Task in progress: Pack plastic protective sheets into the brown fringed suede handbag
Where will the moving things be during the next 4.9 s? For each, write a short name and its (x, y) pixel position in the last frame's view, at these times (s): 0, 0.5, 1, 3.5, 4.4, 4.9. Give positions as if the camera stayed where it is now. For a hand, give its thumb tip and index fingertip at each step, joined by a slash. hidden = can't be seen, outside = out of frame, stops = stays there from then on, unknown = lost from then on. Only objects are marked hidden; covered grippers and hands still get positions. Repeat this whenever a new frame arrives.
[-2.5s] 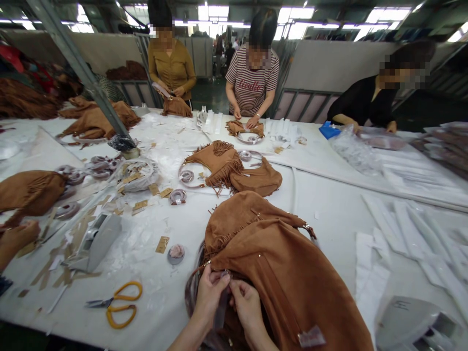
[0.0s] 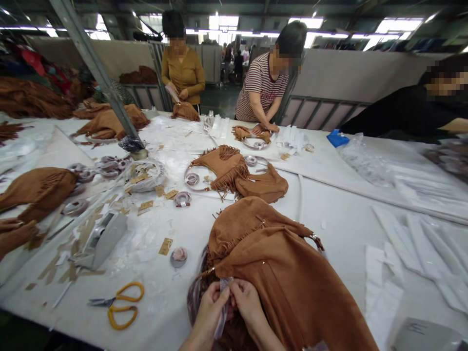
brown fringed suede handbag: (281, 277) (281, 278) (281, 278) hidden (285, 285) (277, 280)
long translucent plastic sheet: (223, 302) (227, 290) (228, 293) hidden (229, 293) (222, 294)
left hand: (228, 284)/(229, 284) (227, 296)/(235, 283) (232, 294)/(232, 287) unknown

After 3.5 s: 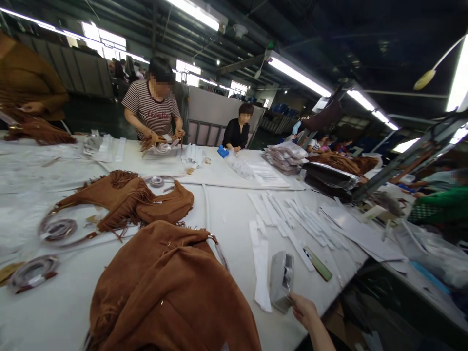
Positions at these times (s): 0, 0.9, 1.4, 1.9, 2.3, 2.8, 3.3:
brown fringed suede handbag: hidden (185, 292) (172, 294) (175, 292) (178, 293) (177, 297) (171, 295)

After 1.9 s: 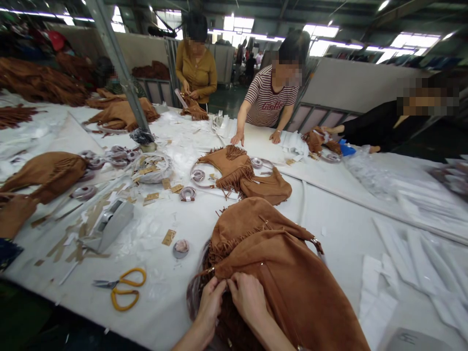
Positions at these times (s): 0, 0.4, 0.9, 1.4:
long translucent plastic sheet: (225, 285) (221, 307) (222, 309) (216, 316)
left hand: (228, 280)/(228, 279) (227, 289)/(227, 295) (227, 282)/(225, 287) (226, 287)/(226, 285)
right hand: (234, 278)/(233, 288) (237, 286)/(232, 288) (243, 294)/(240, 280) (232, 283)/(235, 266)

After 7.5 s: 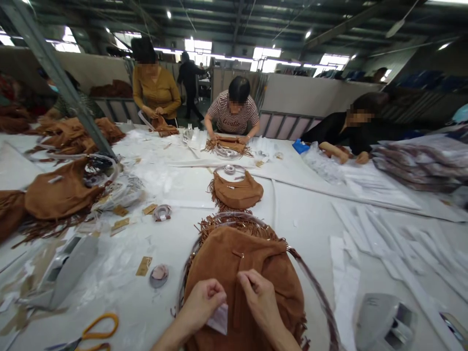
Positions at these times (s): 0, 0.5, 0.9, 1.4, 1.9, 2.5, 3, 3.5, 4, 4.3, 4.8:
brown fringed suede handbag: (243, 288) (243, 288) (246, 287) (246, 284) (246, 283) (246, 283) (247, 282) (245, 281) stops
small translucent plastic sheet: (218, 317) (226, 304) (225, 278) (229, 249) (230, 261) (236, 259) (244, 254) (244, 253) (246, 252) (245, 252) (241, 254)
left hand: (226, 295)/(224, 300) (228, 287)/(231, 284) (227, 273)/(225, 277) (229, 246)/(229, 249) (231, 259)/(229, 263) (237, 258)/(237, 261) (246, 250)/(245, 255) (245, 256)/(242, 254) (244, 252)/(245, 258) (246, 255)/(245, 261) (242, 255)/(243, 261)
right hand: (240, 276)/(237, 288) (233, 293)/(229, 302) (243, 256)/(240, 254) (246, 256)/(246, 259) (249, 256)/(245, 257) (248, 258)/(242, 260) (250, 254)/(245, 250) (251, 255)/(249, 263) (248, 252)/(245, 253) stops

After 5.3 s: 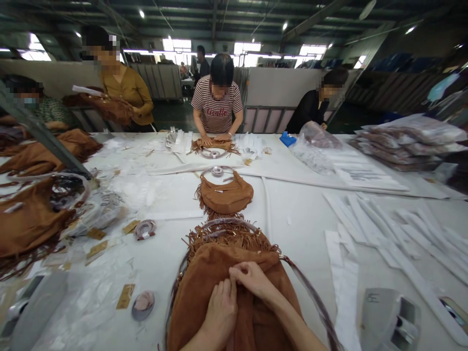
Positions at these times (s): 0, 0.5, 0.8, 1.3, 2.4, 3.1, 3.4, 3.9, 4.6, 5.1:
left hand: (226, 297)/(235, 277) (233, 277)/(234, 280) (231, 274)/(230, 281) (230, 282)/(236, 280) (239, 279)/(239, 284) (233, 281)/(232, 281) (234, 284)/(230, 281) (234, 284)/(231, 281) (234, 275)/(236, 278) (232, 274)/(236, 281)
right hand: (234, 272)/(234, 279) (236, 272)/(228, 275) (248, 266)/(246, 258) (237, 279)/(235, 269) (238, 279)/(231, 277) (318, 279)/(311, 275) outside outside (259, 290)/(255, 296) (237, 272)/(234, 281)

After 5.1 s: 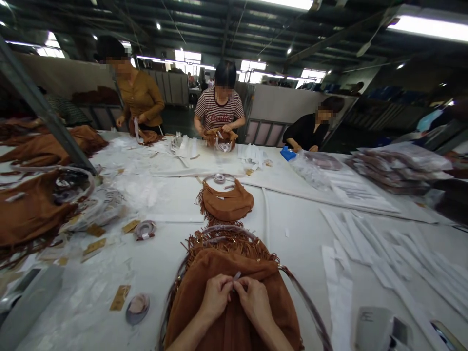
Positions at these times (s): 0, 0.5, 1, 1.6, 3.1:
brown fringed suede handbag: (233, 304) (233, 302) (234, 302) (233, 304) (235, 329)
left hand: (233, 281)/(236, 288) (232, 278)/(232, 278) (232, 283)/(235, 288) (229, 287)/(235, 289) (219, 320)/(222, 293)
right hand: (237, 279)/(234, 288) (237, 281)/(236, 288) (240, 281)/(236, 289) (237, 289)/(236, 274) (281, 295)/(277, 310)

